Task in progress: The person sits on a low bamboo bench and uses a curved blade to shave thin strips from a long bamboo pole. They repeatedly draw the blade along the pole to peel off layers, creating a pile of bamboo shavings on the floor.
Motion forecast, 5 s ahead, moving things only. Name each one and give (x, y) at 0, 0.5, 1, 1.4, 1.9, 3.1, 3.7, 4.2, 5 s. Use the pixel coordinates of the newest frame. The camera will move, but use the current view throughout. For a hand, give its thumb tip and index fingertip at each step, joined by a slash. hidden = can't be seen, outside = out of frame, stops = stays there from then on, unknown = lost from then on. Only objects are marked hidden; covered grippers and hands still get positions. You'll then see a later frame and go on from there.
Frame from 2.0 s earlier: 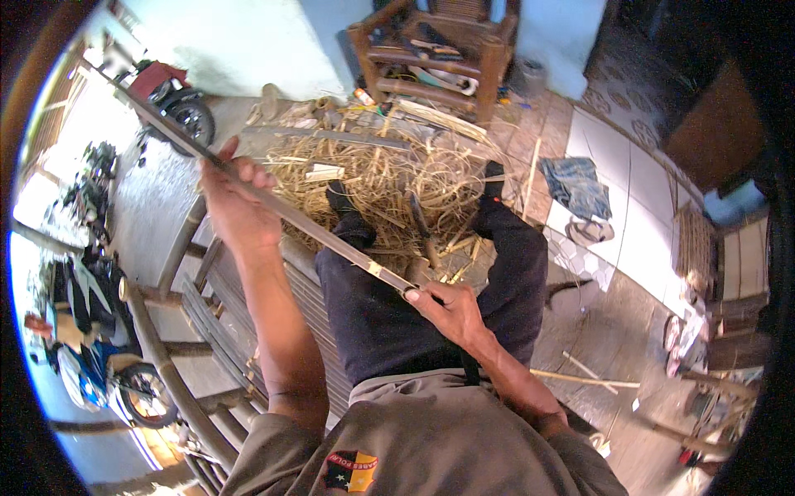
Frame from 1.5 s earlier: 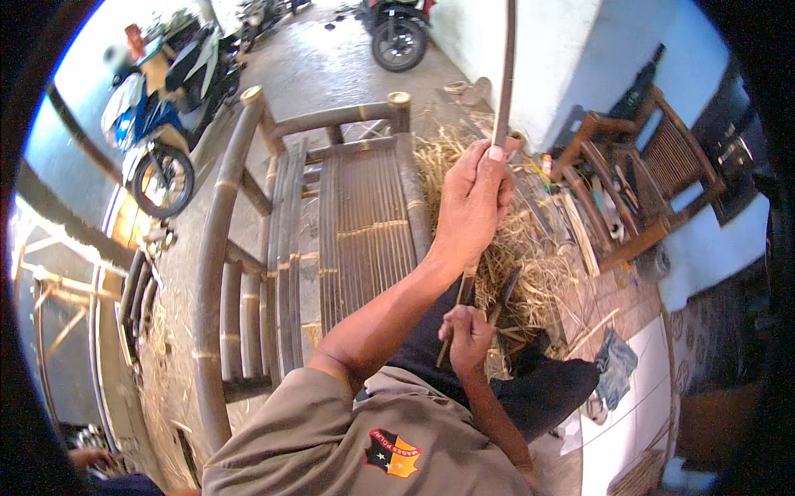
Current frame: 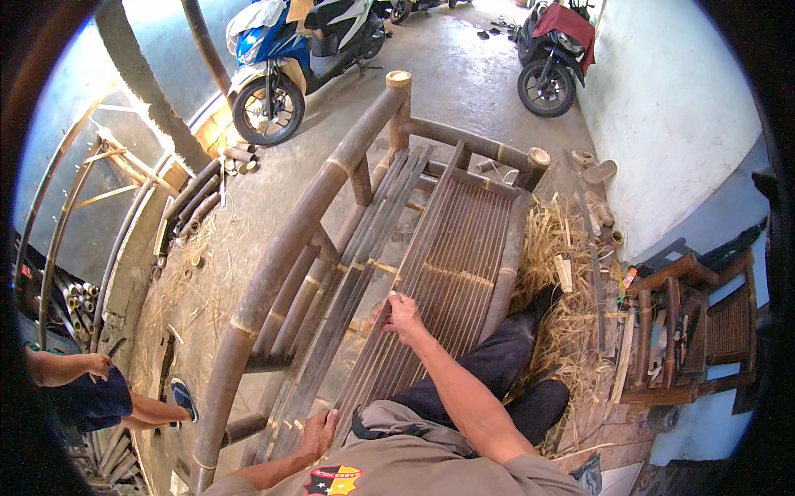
dark bamboo slat: (394, 293) (386, 308) (384, 317) (384, 320) (380, 324) (382, 292) (382, 310) (372, 345) (362, 361)
left hand: (335, 411)/(332, 421) (340, 427)/(337, 437) (340, 433)/(337, 443) (343, 429)/(341, 439) (349, 431)/(351, 443) (331, 420)/(330, 443) (343, 402)/(337, 398) (332, 441)/(328, 444) (335, 431)/(334, 438)
right hand: (392, 291)/(385, 303) (385, 313)/(380, 321) (384, 317)/(376, 325) (387, 314)/(381, 323) (393, 309)/(387, 318) (385, 295)/(376, 306) (374, 328)/(378, 335) (373, 335)/(374, 349) (371, 333)/(374, 346)

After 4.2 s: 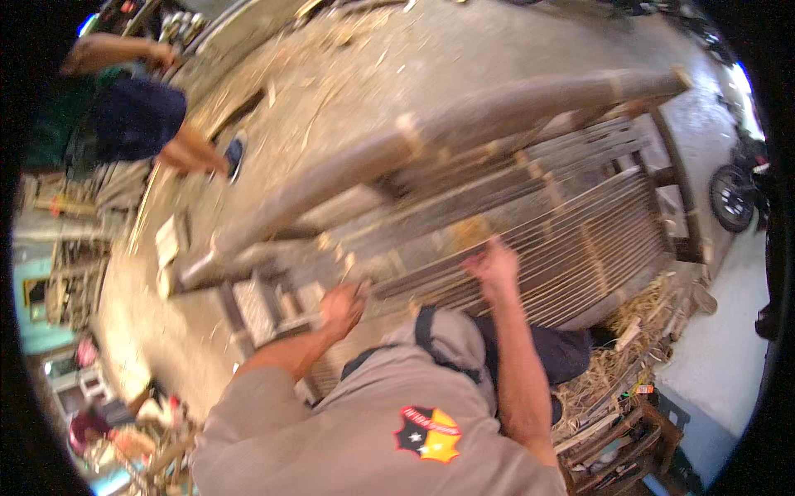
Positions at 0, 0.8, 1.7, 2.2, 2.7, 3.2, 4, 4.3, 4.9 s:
dark bamboo slat: (487, 248) (464, 254) (465, 255) (500, 237) (556, 224) (556, 217) (529, 235) stops
long bamboo slat with pale inner face: hidden hidden hidden hidden hidden hidden (495, 195) (494, 189) (500, 175)
left hand: (364, 297)/(356, 296) (376, 291)/(367, 294) (376, 299)/(364, 289) (465, 259)/(467, 237) (538, 213)/(526, 213) (535, 212)/(521, 212) (510, 219)/(507, 208) (469, 220)/(472, 206) (450, 205)/(447, 196)
right hand: (493, 239)/(481, 251) (501, 240)/(490, 252) (493, 243)/(481, 254) (536, 291)/(522, 291) (534, 290)/(520, 287) (533, 286)/(518, 285) (539, 298)/(526, 292) (546, 307)/(534, 299) (546, 306)/(536, 297)

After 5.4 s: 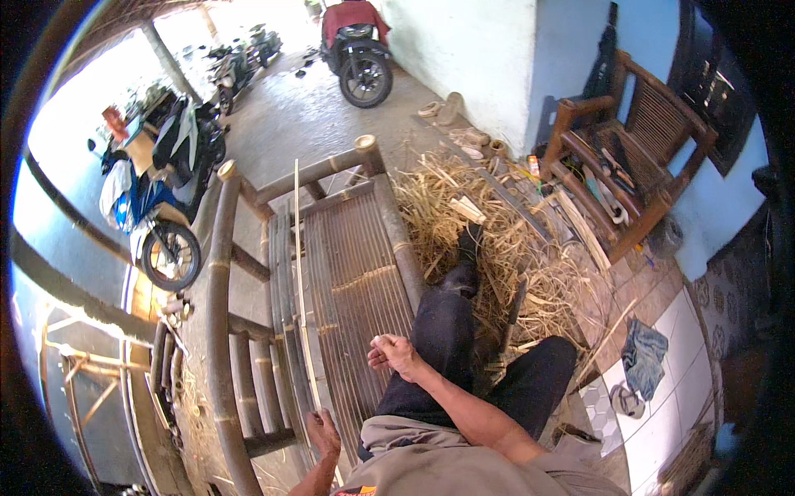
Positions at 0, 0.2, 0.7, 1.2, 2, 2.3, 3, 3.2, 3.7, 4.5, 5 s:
long bamboo slat with pale inner face: (304, 325) (328, 297) (424, 298) (422, 282) (399, 244) (410, 250) (422, 246) (427, 227) (470, 208) (458, 211) (487, 201)
curved knife with wooden handle: (513, 315) (513, 315) (513, 315) (513, 315) (513, 313) (510, 317) (507, 319) (512, 316) (529, 330) (509, 265) (505, 254)
left hand: (325, 410)/(323, 418) (323, 383)/(326, 385) (437, 294)/(429, 284) (420, 300)/(414, 281) (313, 212)/(342, 215) (325, 200)/(343, 204) (347, 203)/(366, 210) (358, 186)/(385, 195) (435, 152)/(454, 179) (421, 170)/(456, 193) (473, 150)/(480, 196)
right hand: (377, 339)/(371, 347) (374, 338)/(369, 346) (426, 288)/(422, 275) (474, 259)/(454, 263) (498, 335)/(501, 341) (494, 344)/(511, 345) (487, 348)/(503, 347) (500, 334)/(510, 342) (508, 352)/(505, 362) (497, 320)/(503, 310) (489, 291)/(494, 289)

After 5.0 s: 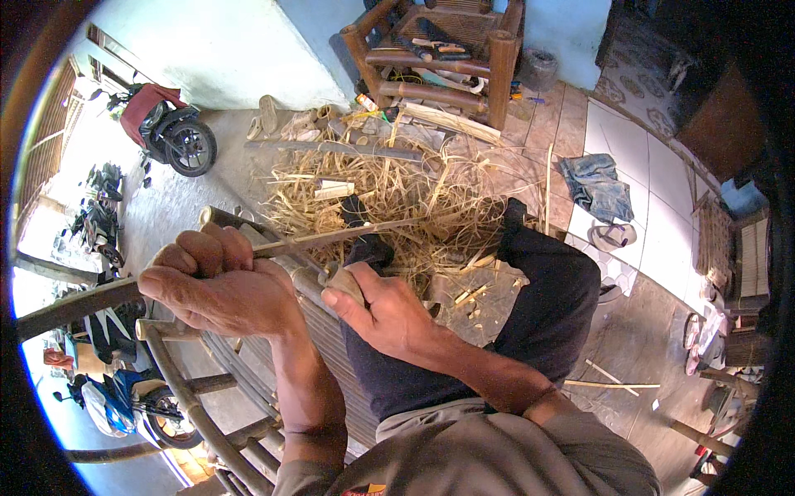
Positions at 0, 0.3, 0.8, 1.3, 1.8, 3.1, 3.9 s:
long bamboo slat with pale inner face: (224, 260) (222, 247) (225, 243) (282, 213) (265, 213) (259, 216) (216, 229)
curved knife with wooden handle: (311, 263) (283, 256) (359, 232) (368, 228) (381, 223) (446, 242) (264, 233)
left hand: (132, 285)/(198, 278) (125, 261)/(190, 262) (127, 252)/(178, 254) (204, 223)/(244, 230) (184, 215)/(223, 229) (172, 209)/(202, 213) (136, 242)/(194, 231)
right hand: (332, 303)/(349, 285) (333, 307)/(350, 285) (374, 257)/(393, 259) (380, 251)/(391, 257) (383, 242)/(401, 246) (451, 254)/(460, 259) (325, 298)/(336, 277)

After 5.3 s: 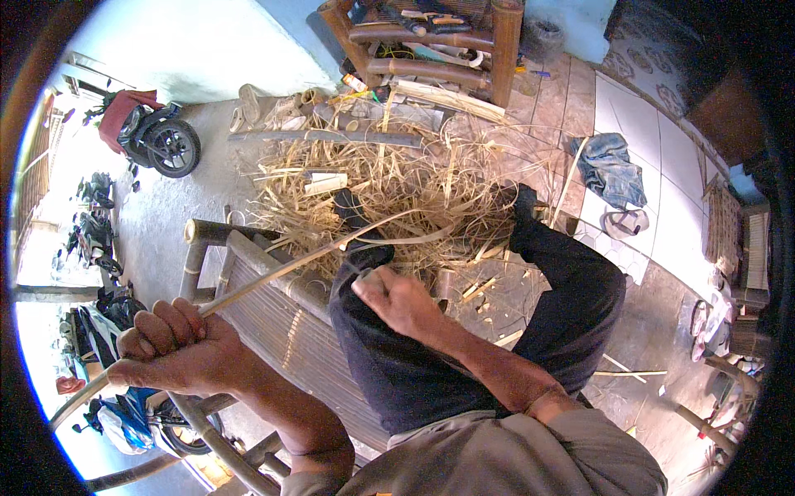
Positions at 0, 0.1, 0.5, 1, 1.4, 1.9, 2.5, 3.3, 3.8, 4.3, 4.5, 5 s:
long bamboo slat with pale inner face: (217, 304) (221, 310) (231, 301) (261, 261) (258, 259) (261, 255) (256, 253) (209, 325) (231, 333) (235, 322) (224, 327) (225, 319)
curved knife with wooden handle: (354, 267) (352, 274) (365, 240) (345, 277) (368, 236) (350, 249) (449, 230) (362, 282) (302, 283) (267, 296) (314, 301) (366, 255)
left hand: (106, 377)/(154, 357) (108, 380)/(158, 359) (144, 342)/(195, 323) (179, 285)/(224, 283) (171, 284)/(217, 285) (160, 283)/(198, 289) (160, 274)/(196, 277) (129, 325)/(187, 306) (157, 344)/(204, 319) (139, 332)/(183, 291) (141, 355)/(182, 308) (135, 342)/(158, 294)
right hand: (355, 287)/(376, 284) (356, 296)/(370, 288) (378, 261)/(392, 263) (362, 284)/(377, 277) (377, 258)/(394, 258) (384, 261)/(402, 257) (453, 243)/(465, 248) (388, 332)/(396, 302) (352, 345)/(374, 308) (350, 331)/(374, 304) (351, 337)/(369, 309) (378, 290)/(397, 282)

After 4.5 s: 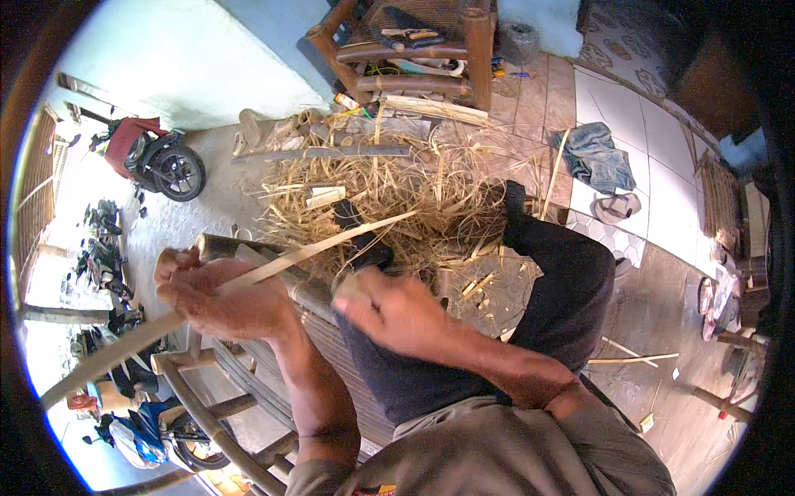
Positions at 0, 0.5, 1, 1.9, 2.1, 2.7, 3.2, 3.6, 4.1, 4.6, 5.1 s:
long bamboo slat with pale inner face: (230, 285) (232, 283) (237, 276) (232, 274) (240, 263) (303, 218) (308, 223) (312, 229) stops
curved knife with wooden handle: (311, 283) (358, 246) (355, 255) (380, 237) (371, 235) (373, 237) (382, 229) (378, 233) (402, 222) (412, 232) (430, 234)
left hand: (159, 302)/(197, 271) (154, 297)/(177, 262) (148, 300)/(175, 270) (143, 294)/(165, 274) (187, 250)/(186, 244) (256, 218)/(275, 206) (242, 227)/(262, 217) (235, 231)/(263, 221) (236, 230)/(255, 219) stops
right hand: (344, 313)/(360, 290) (369, 276)/(388, 270) (365, 282)/(385, 270) (388, 257)/(407, 258) (388, 254)/(406, 254) (384, 250)/(403, 247) (397, 239)/(413, 232) (405, 242)/(416, 243) (407, 242)/(423, 244) (419, 246)/(432, 244) (434, 246)/(449, 248)

